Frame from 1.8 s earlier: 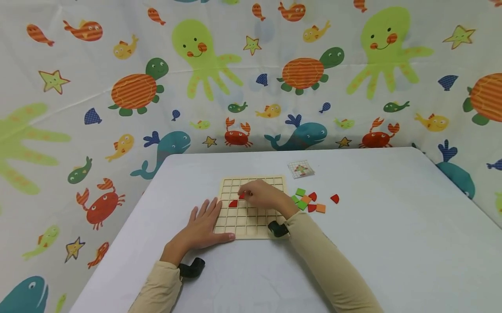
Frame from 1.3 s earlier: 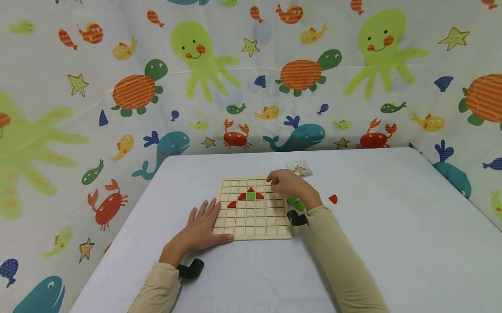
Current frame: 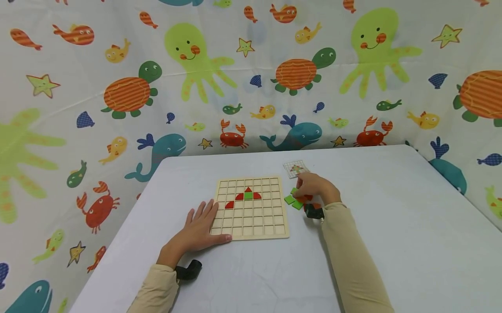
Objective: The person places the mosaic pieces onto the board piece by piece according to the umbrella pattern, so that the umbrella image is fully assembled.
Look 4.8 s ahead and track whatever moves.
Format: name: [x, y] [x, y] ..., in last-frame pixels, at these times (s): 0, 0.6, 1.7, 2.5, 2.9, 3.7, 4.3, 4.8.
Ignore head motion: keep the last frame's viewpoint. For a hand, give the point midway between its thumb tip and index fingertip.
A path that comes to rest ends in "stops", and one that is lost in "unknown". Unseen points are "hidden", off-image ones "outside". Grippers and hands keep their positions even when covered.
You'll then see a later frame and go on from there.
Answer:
green square mosaic tile: [295, 191] [292, 190] [265, 187] [239, 199] [237, 202] stops
right hand: [292, 194] [291, 194] [262, 190] [237, 202] [235, 206] stops

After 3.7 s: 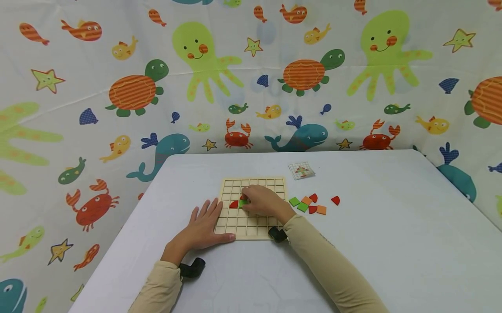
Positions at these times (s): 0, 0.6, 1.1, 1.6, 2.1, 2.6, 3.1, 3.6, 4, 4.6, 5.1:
right hand: [239, 205] [239, 207] [239, 207] [237, 205] [237, 205] [237, 204] [243, 192] [275, 189] [300, 195] stops

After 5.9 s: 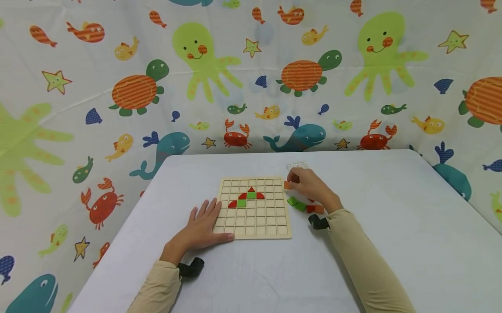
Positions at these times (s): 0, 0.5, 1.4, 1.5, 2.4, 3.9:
orange square mosaic tile: [288, 185] [279, 185] [256, 199] [255, 200] [250, 202] [251, 204]
right hand: [285, 184] [274, 185] [252, 197] [251, 198] [248, 201] [257, 191]

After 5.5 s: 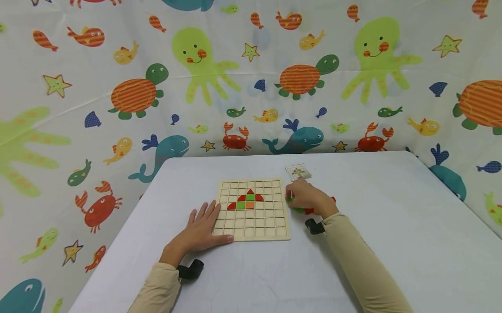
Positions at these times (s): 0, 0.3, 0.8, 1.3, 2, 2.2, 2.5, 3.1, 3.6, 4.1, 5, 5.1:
green square mosaic tile: [289, 201] [289, 198] [284, 195] [273, 197] [260, 204] stops
right hand: [284, 205] [283, 202] [278, 192] [267, 194] [256, 203] [255, 203] [255, 204] [256, 204] [256, 206] [259, 206] [287, 192] [293, 192]

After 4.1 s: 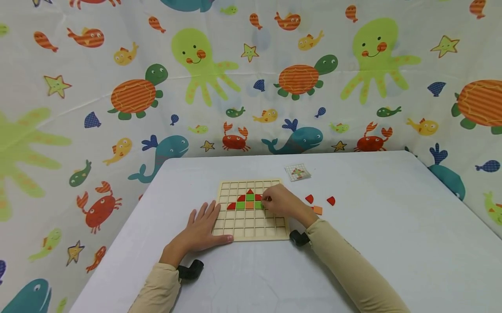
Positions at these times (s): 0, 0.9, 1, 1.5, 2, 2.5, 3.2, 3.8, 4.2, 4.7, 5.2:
red quarter-circle mosaic tile: [309, 199] [309, 199] [309, 199] [309, 199] [307, 200] [304, 195] [288, 190] [275, 196] [271, 200] [266, 203] [266, 204]
right hand: [258, 205] [286, 191] [292, 191] [307, 198] [304, 198] [299, 194] [286, 190] [272, 195] [267, 199] [263, 202] [263, 202]

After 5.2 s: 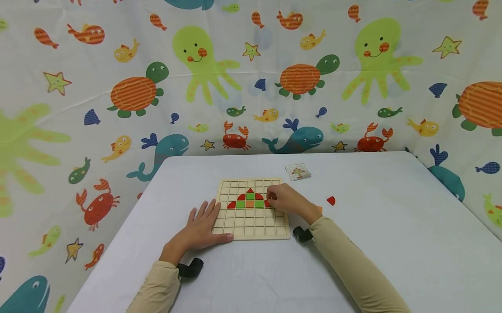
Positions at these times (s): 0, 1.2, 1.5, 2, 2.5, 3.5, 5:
green square mosaic tile: [299, 208] [299, 208] [299, 208] [299, 208] [299, 208] [294, 206] [279, 190]
right hand: [264, 203] [263, 204] [263, 203] [270, 197] [286, 199] [285, 203] [271, 186]

